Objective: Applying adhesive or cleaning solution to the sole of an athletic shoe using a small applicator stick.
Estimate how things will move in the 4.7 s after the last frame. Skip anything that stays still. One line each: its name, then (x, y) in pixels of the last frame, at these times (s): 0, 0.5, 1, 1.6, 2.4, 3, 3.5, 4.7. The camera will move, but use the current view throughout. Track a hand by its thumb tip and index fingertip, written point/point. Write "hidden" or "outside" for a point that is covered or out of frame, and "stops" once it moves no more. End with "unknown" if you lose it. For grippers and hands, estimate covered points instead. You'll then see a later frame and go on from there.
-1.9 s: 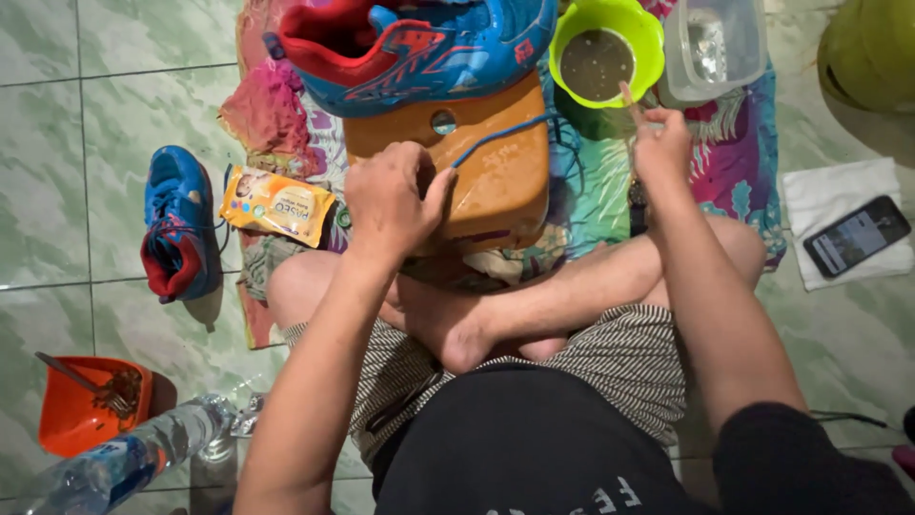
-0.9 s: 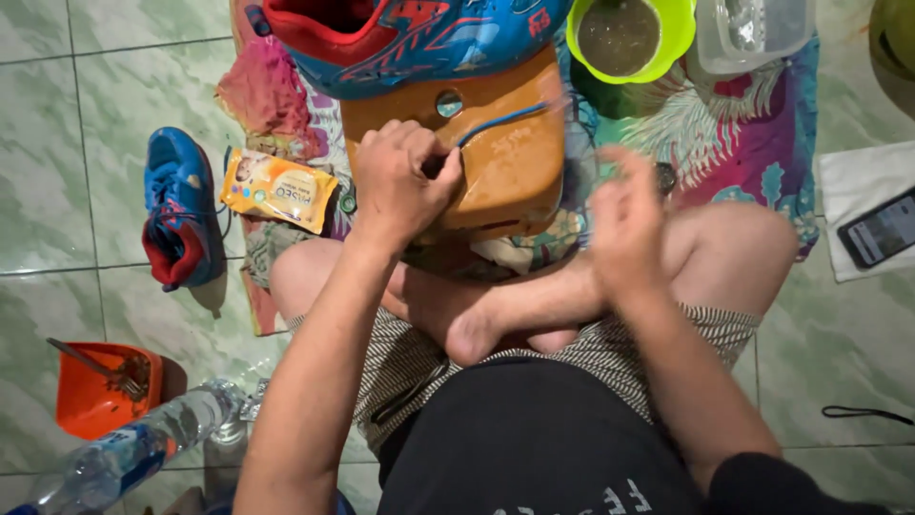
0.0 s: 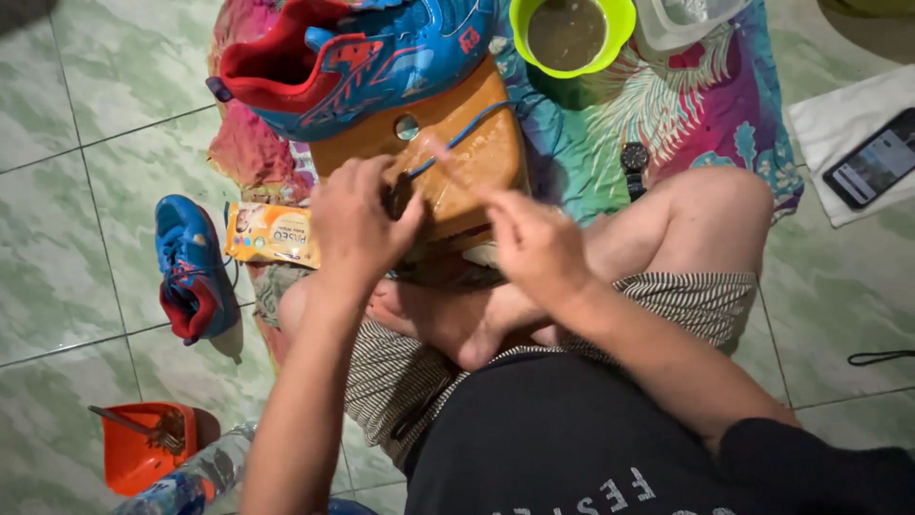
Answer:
pink toothbrush: (465, 180) (453, 204) (479, 183) (479, 176) (499, 173) (543, 151) (479, 200) (482, 193)
left hand: (413, 197)/(395, 183) (414, 192)/(402, 186) (414, 185)/(404, 185) (437, 186)/(422, 171) (409, 197)/(398, 199) (430, 185)/(418, 183) (430, 180)/(421, 180) (424, 187)/(408, 178)
right hand: (491, 209)/(482, 195) (480, 220)/(471, 208) (506, 205)/(496, 193) (511, 197)/(496, 182) (528, 200)/(514, 183) (560, 186)/(548, 167) (509, 214)/(495, 199) (507, 210)/(493, 196)

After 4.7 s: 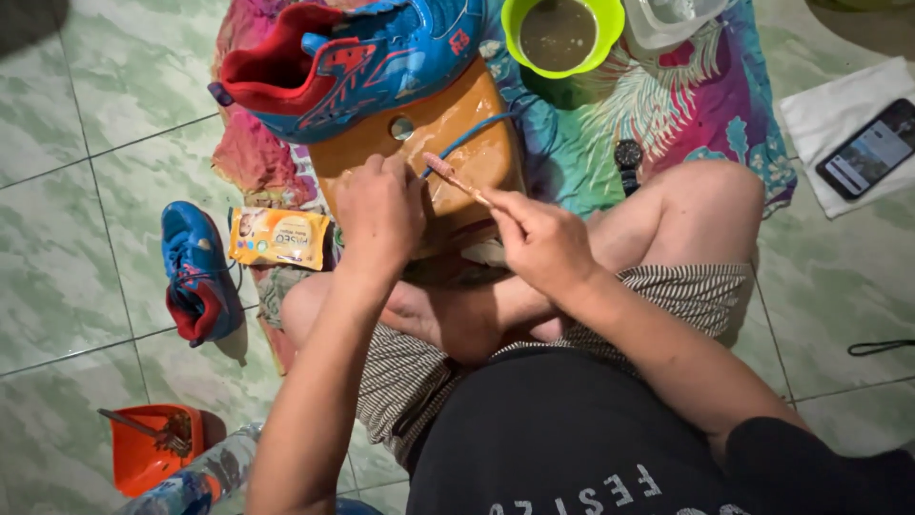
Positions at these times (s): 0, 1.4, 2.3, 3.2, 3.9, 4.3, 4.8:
pink toothbrush: (472, 192) (585, 75) (457, 203) (464, 188) (482, 176) (481, 178) (476, 183)
left hand: (418, 189)/(402, 180) (411, 187)/(401, 187) (400, 198)/(394, 202) (409, 186)/(396, 185) (415, 190)/(402, 182) (405, 191)/(398, 195) (423, 186)/(407, 182)
right hand: (497, 208)/(483, 194) (602, 83)/(599, 80) (501, 216)/(481, 202) (501, 203)/(484, 190) (510, 203)/(492, 186) stops

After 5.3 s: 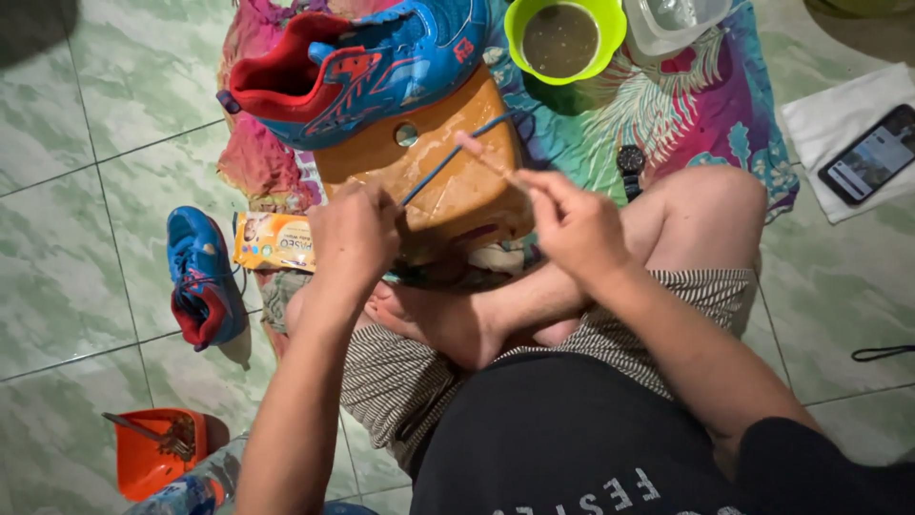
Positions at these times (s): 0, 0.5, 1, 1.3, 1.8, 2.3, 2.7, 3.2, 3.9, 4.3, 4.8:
pink toothbrush: (503, 172) (522, 156) (493, 182) (520, 158) (505, 167) (491, 189) (508, 175) (522, 162) (490, 181) (465, 197) (485, 180)
blue shoelace: (452, 154) (465, 142) (471, 137) (458, 145) (459, 144) (460, 144) (447, 162) (457, 154) (454, 161) (454, 156) (459, 152)
left hand: (397, 205)/(389, 213) (429, 187)/(413, 191) (435, 180)/(419, 172) (413, 193)/(400, 199) (436, 190)/(416, 174) (416, 197)/(403, 202) (402, 218)/(386, 219) (443, 184)/(427, 180) (440, 178)/(426, 183) stops
right hand: (533, 195)/(516, 180) (545, 181)/(525, 165) (526, 193)/(508, 177) (547, 181)/(527, 164) (539, 184)/(521, 168) (529, 201)/(510, 186) (541, 191)/(523, 175) (556, 181)/(537, 164) (516, 210)/(501, 191) (497, 219)/(480, 207) (519, 209)/(492, 182)

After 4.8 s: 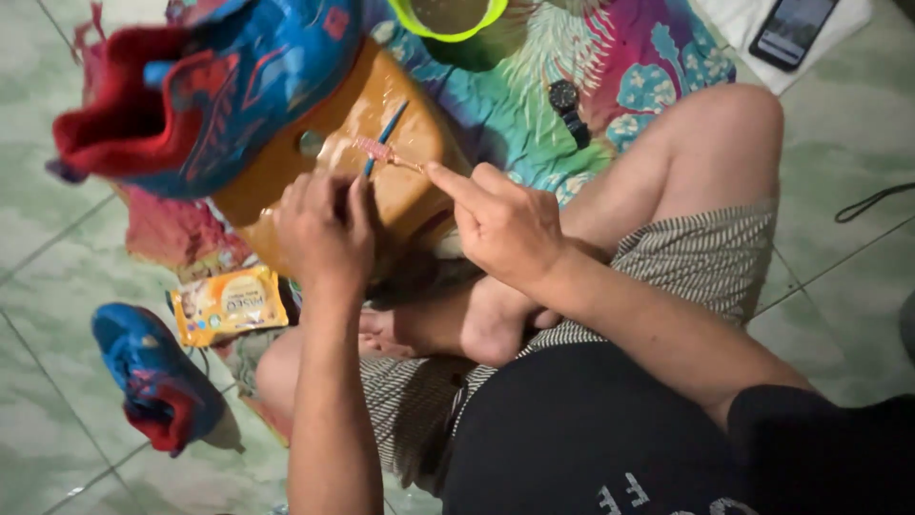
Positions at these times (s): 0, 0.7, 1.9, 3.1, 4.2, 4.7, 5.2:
pink toothbrush: (415, 167) (426, 131) (420, 162) (428, 139) outside (347, 16) (392, 164)
blue shoelace: (379, 145) (370, 157) (366, 150) (373, 150) (303, 177) (353, 161) (363, 134)
left hand: (361, 181)/(350, 190) (355, 182)/(347, 187) (366, 166)/(359, 175) (361, 184)/(353, 193) (258, 233)/(252, 213) (298, 222)/(293, 227) (326, 200)/(329, 194)
right hand: (464, 189)/(424, 167) (492, 161)/(466, 160) (463, 172)/(447, 162) (465, 160)/(452, 152) outside (396, 46)/(375, 31) (432, 169)/(411, 155)

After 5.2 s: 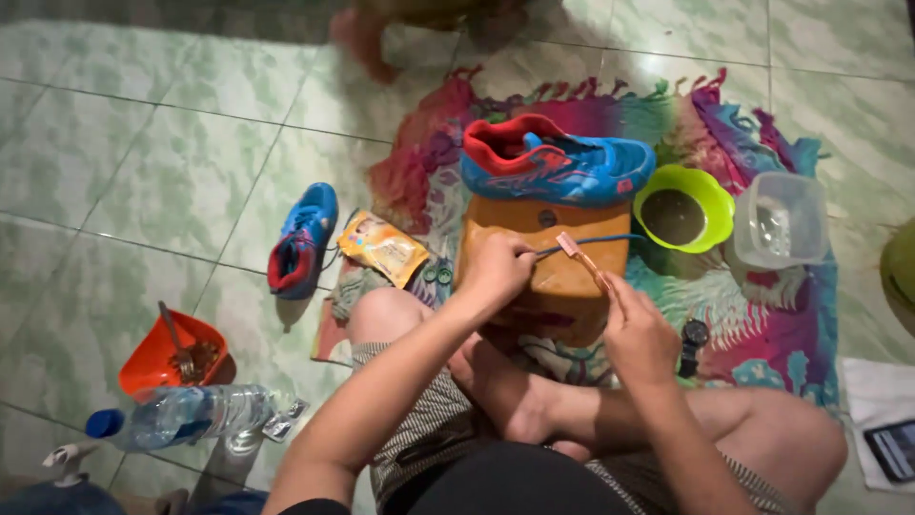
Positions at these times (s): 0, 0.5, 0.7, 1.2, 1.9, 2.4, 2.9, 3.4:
pink toothbrush: (590, 267) (563, 283) (598, 269) (576, 272) (612, 266) (595, 266) (605, 269) (625, 262)
blue shoelace: (589, 240) (587, 244) (584, 240) (582, 244) (555, 248) (571, 244) (549, 252) (575, 248)
left hand: (534, 252)/(536, 251) (535, 262)/(528, 261) (531, 268)/(527, 269) (525, 262)/(517, 270) (474, 276)/(468, 278) (519, 261)/(507, 261) (471, 268)/(466, 257) (521, 259)/(517, 262)
right hand: (612, 290)/(606, 272) (585, 309)/(579, 288) (615, 301)/(606, 280) (590, 304)/(580, 285) (623, 298)/(615, 279) (607, 296)/(601, 276) (615, 297)/(610, 277) (630, 297)/(626, 278)

